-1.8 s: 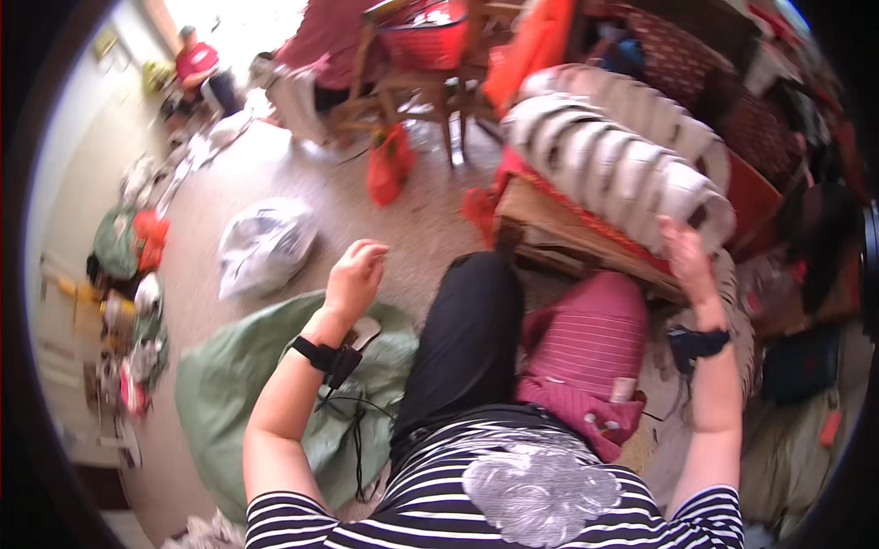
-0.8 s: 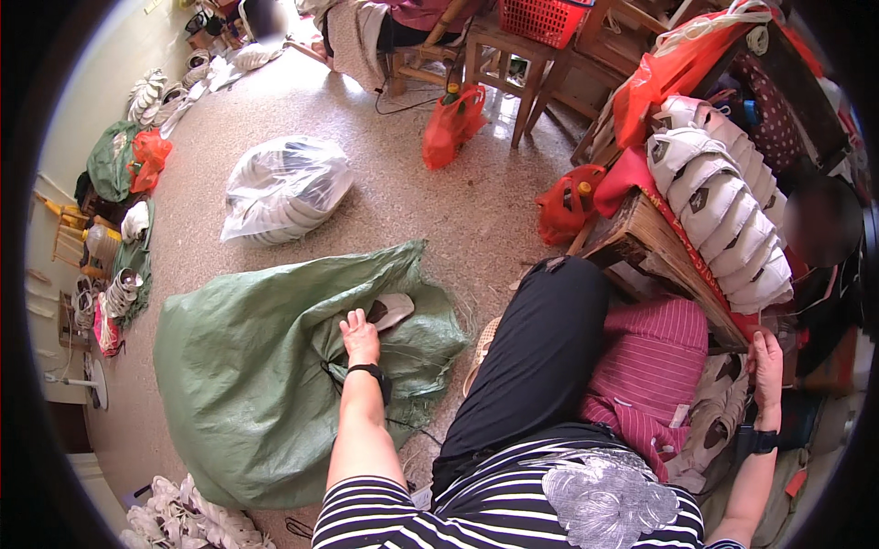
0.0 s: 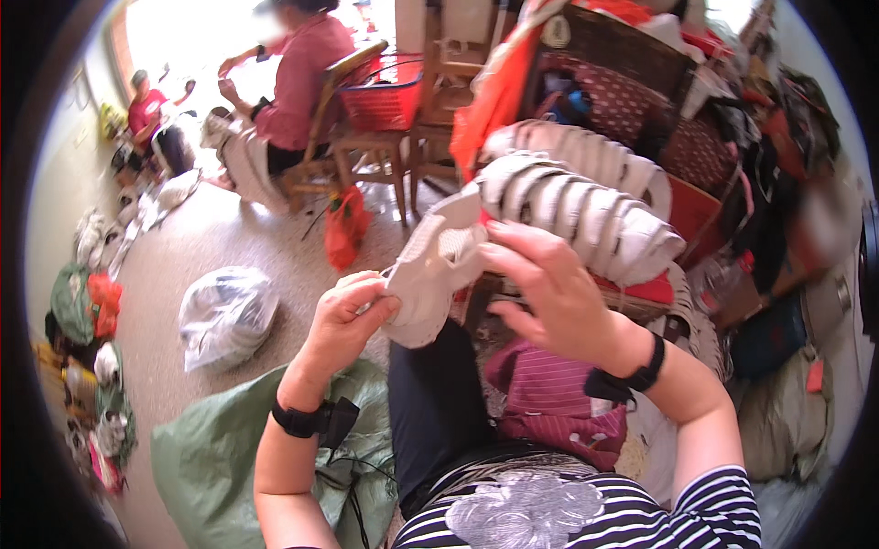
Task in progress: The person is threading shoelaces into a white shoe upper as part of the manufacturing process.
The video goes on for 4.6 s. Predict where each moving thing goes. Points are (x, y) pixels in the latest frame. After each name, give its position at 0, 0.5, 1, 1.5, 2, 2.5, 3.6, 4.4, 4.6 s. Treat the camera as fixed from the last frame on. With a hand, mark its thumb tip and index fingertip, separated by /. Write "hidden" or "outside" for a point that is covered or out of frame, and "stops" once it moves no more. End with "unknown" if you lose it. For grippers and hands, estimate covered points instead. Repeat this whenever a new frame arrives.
white shoe upper: (434, 268) (509, 337) (594, 340) (594, 366) (572, 353) (572, 356) (620, 345) stops
white shoelace: hidden hidden hidden hidden hidden (590, 421) (638, 361) (661, 367) (612, 368)
left hand: (397, 308)/(397, 300) (484, 294)/(492, 279) (539, 325)/(533, 298) (591, 352)/(582, 297) (568, 334)/(557, 289) (570, 338)/(555, 292) (639, 396)/(650, 366) (556, 354)/(557, 372) (601, 382)/(600, 392)
right hand: (509, 302)/(497, 247) (543, 312)/(545, 305) (636, 341)/(625, 332) (612, 329)/(623, 304) (630, 372)/(619, 375) (592, 427)/(596, 426) (655, 363)/(638, 373) (760, 353)/(765, 349) (649, 348)/(648, 331)

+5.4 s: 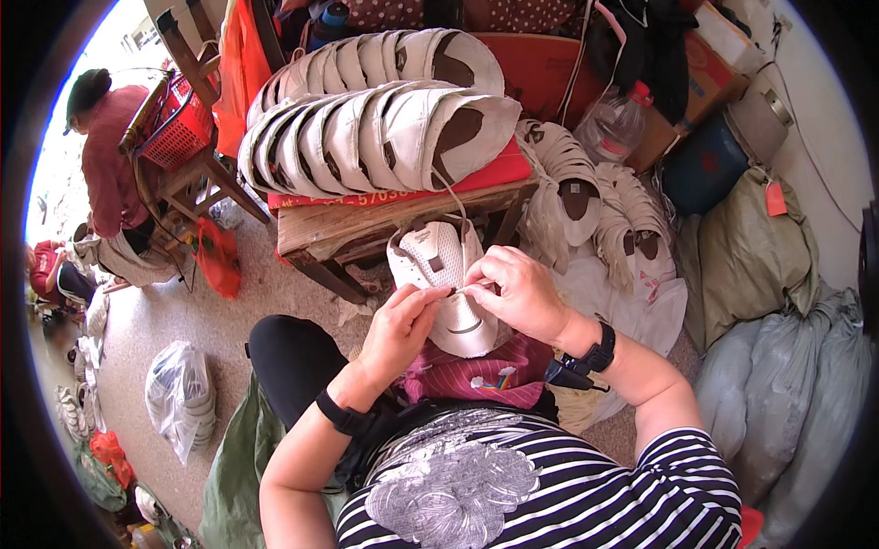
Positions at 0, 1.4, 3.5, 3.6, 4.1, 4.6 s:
left hand: (434, 308)/(447, 291) (439, 311)/(444, 298) (432, 313)/(432, 320) (433, 313)/(431, 319) (429, 304)/(426, 318) (429, 306)/(424, 288)
right hand: (472, 290)/(478, 282) (461, 291)/(470, 285) (548, 267)/(540, 265) (528, 262)/(520, 261) (479, 286)/(487, 293) (481, 291)/(484, 282)

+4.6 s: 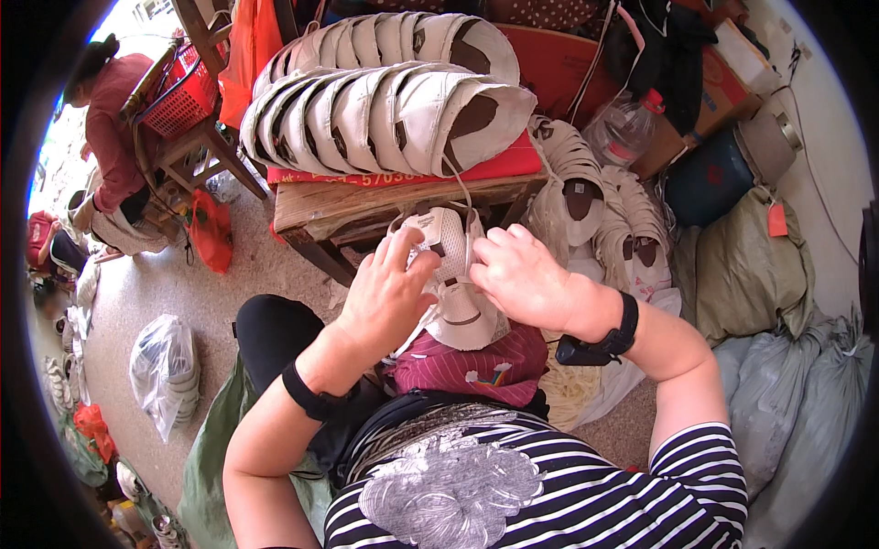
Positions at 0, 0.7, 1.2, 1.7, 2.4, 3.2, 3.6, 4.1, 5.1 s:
white shoe upper: (450, 279) (450, 277) (456, 277) (449, 273) (456, 297) (445, 276) stops
white shoelace: (452, 281) (451, 281) (458, 277) (451, 274) (456, 244) (489, 293) (430, 270) (429, 280) (446, 272)
left hand: (427, 295)/(424, 276) (434, 280)/(422, 276) (447, 266)/(439, 265) (439, 264)/(432, 262) (453, 246)/(445, 227) (493, 340)/(497, 368) (373, 231)/(386, 276) (400, 289)/(393, 306) (421, 281)/(405, 287)
right hand: (482, 284)/(486, 275) (479, 286)/(469, 264) (482, 278)/(472, 255) (469, 276)/(478, 263) (460, 243)/(450, 233) outside (468, 270)/(474, 262) (484, 296)/(481, 286) (492, 265)/(497, 286)

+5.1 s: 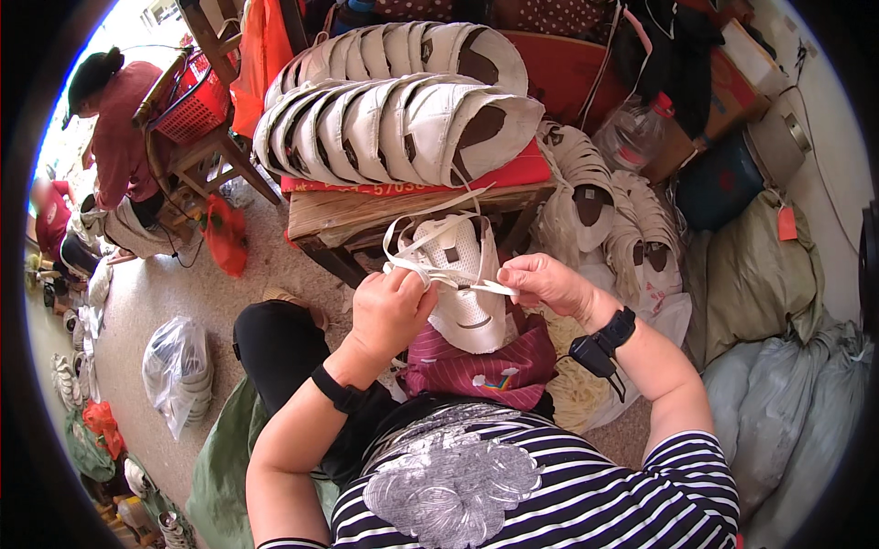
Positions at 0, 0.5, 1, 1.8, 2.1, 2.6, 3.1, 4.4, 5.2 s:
white shoelace: (456, 279) (447, 278) (444, 264) (454, 277) (458, 278) (461, 282) (461, 285) (459, 281) (428, 268)
left hand: (431, 287)/(416, 293) (412, 260)/(406, 286) (329, 115)/(361, 253) (177, 278)/(181, 282) (182, 275)/(185, 264) (418, 279)/(427, 297) (428, 290)/(437, 316) (439, 282)/(426, 283) (406, 185)/(429, 200)
right hand: (501, 272)/(506, 293) (513, 258)/(506, 271) (484, 347)/(480, 336) (629, 145)/(628, 149) (700, 196)/(699, 188) (496, 262)/(491, 272) (494, 271)/(500, 278) (467, 264)/(477, 263) (430, 241)/(429, 243)

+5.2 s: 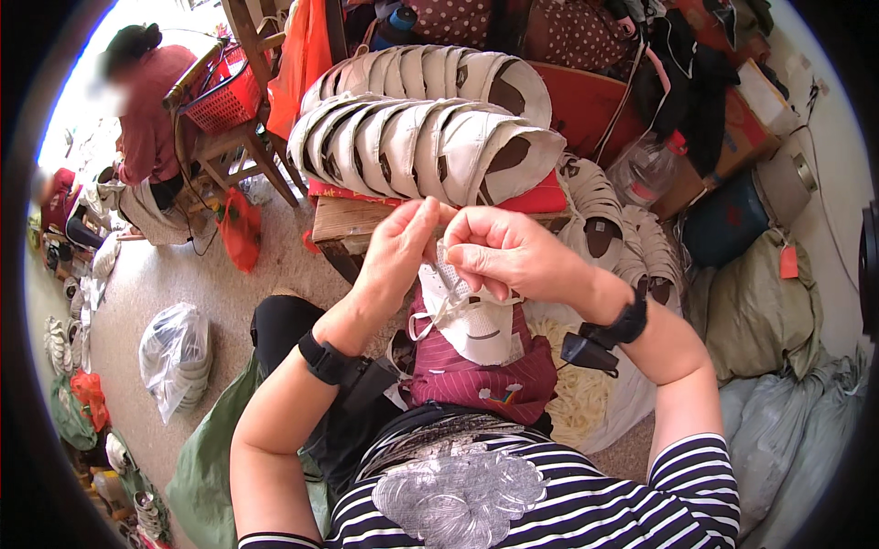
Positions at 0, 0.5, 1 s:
white shoelace: (448, 281) (476, 195) (477, 269)
left hand: (433, 203)/(452, 218) (453, 186)/(451, 255) (467, 203)/(483, 255)
right hand: (455, 256)/(453, 257) (536, 181)/(533, 163) (487, 288)/(493, 276)

